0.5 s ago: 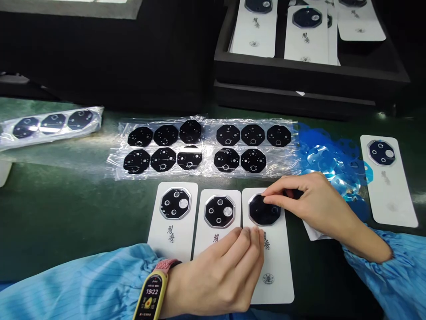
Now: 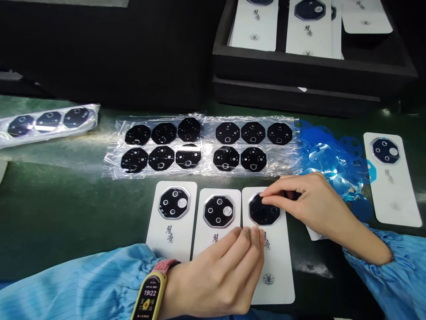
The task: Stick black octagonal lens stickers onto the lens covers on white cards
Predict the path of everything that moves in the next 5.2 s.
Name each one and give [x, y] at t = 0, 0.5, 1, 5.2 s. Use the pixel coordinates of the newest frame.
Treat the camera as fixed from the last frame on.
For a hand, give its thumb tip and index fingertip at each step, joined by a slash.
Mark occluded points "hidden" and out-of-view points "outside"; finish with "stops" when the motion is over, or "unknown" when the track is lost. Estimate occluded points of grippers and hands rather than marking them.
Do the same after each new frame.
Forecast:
white card with lens cover: [269, 245] [269, 245] [269, 245] [295, 303]
left hand: [253, 263]/[263, 237] [254, 263]/[264, 237] [255, 262]/[263, 238] [268, 292]/[301, 234]

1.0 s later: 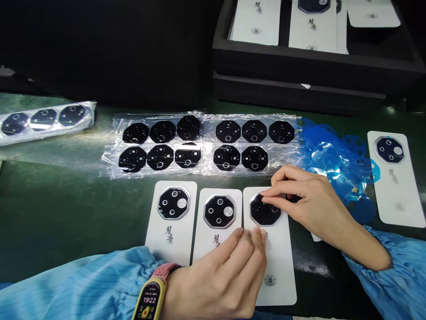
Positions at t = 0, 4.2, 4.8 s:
white card with lens cover: [271, 246] [281, 285] [282, 292]
left hand: [256, 264]/[265, 239] [271, 297]/[308, 239] [275, 301]/[321, 245]

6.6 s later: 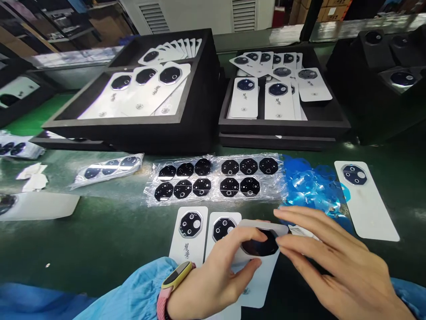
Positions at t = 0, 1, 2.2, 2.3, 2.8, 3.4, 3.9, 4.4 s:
white card with lens cover: [258, 264] [251, 269] [255, 275] stops
left hand: [253, 260]/[265, 241] [257, 264]/[259, 214] [257, 265]/[258, 214] [258, 265]/[259, 215] [257, 263]/[259, 213] [257, 251]/[257, 211] [256, 250]/[254, 212] [255, 248]/[251, 213]
right hand: [290, 239]/[272, 238] [272, 231]/[275, 250] [262, 222]/[263, 233] [261, 222]/[263, 234] [263, 224]/[262, 233] [266, 227]/[263, 231] [263, 226]/[261, 232] [269, 228]/[259, 234]

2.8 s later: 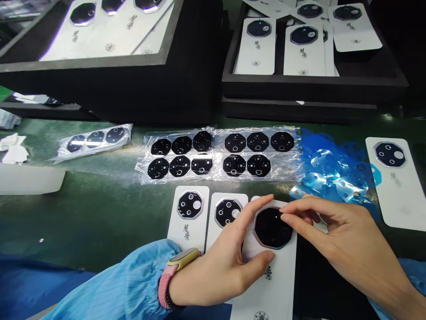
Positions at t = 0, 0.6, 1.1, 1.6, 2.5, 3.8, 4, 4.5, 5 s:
black octagonal lens sticker: [273, 228] [275, 227] [276, 230] [276, 233] [278, 237] [277, 244] [275, 253] [267, 257] [267, 261]
white card with lens cover: [268, 268] [273, 264] [272, 266] [268, 263] [271, 272] [268, 274] [269, 287] [262, 286] [261, 288]
left hand: [270, 252]/[273, 195] [269, 238]/[269, 193] [269, 238]/[265, 194] [267, 236]/[261, 195] [277, 246]/[270, 210] [268, 246]/[267, 208] [267, 259]/[276, 218] [262, 268]/[254, 191] [261, 274]/[256, 203]
right hand: [281, 209]/[278, 219] [280, 212]/[279, 217] [279, 210]/[278, 218] [291, 214]/[276, 221] [294, 218]/[280, 226] [292, 223]/[284, 238] [292, 231]/[280, 246] [290, 246]/[279, 258] [290, 244]/[281, 253]

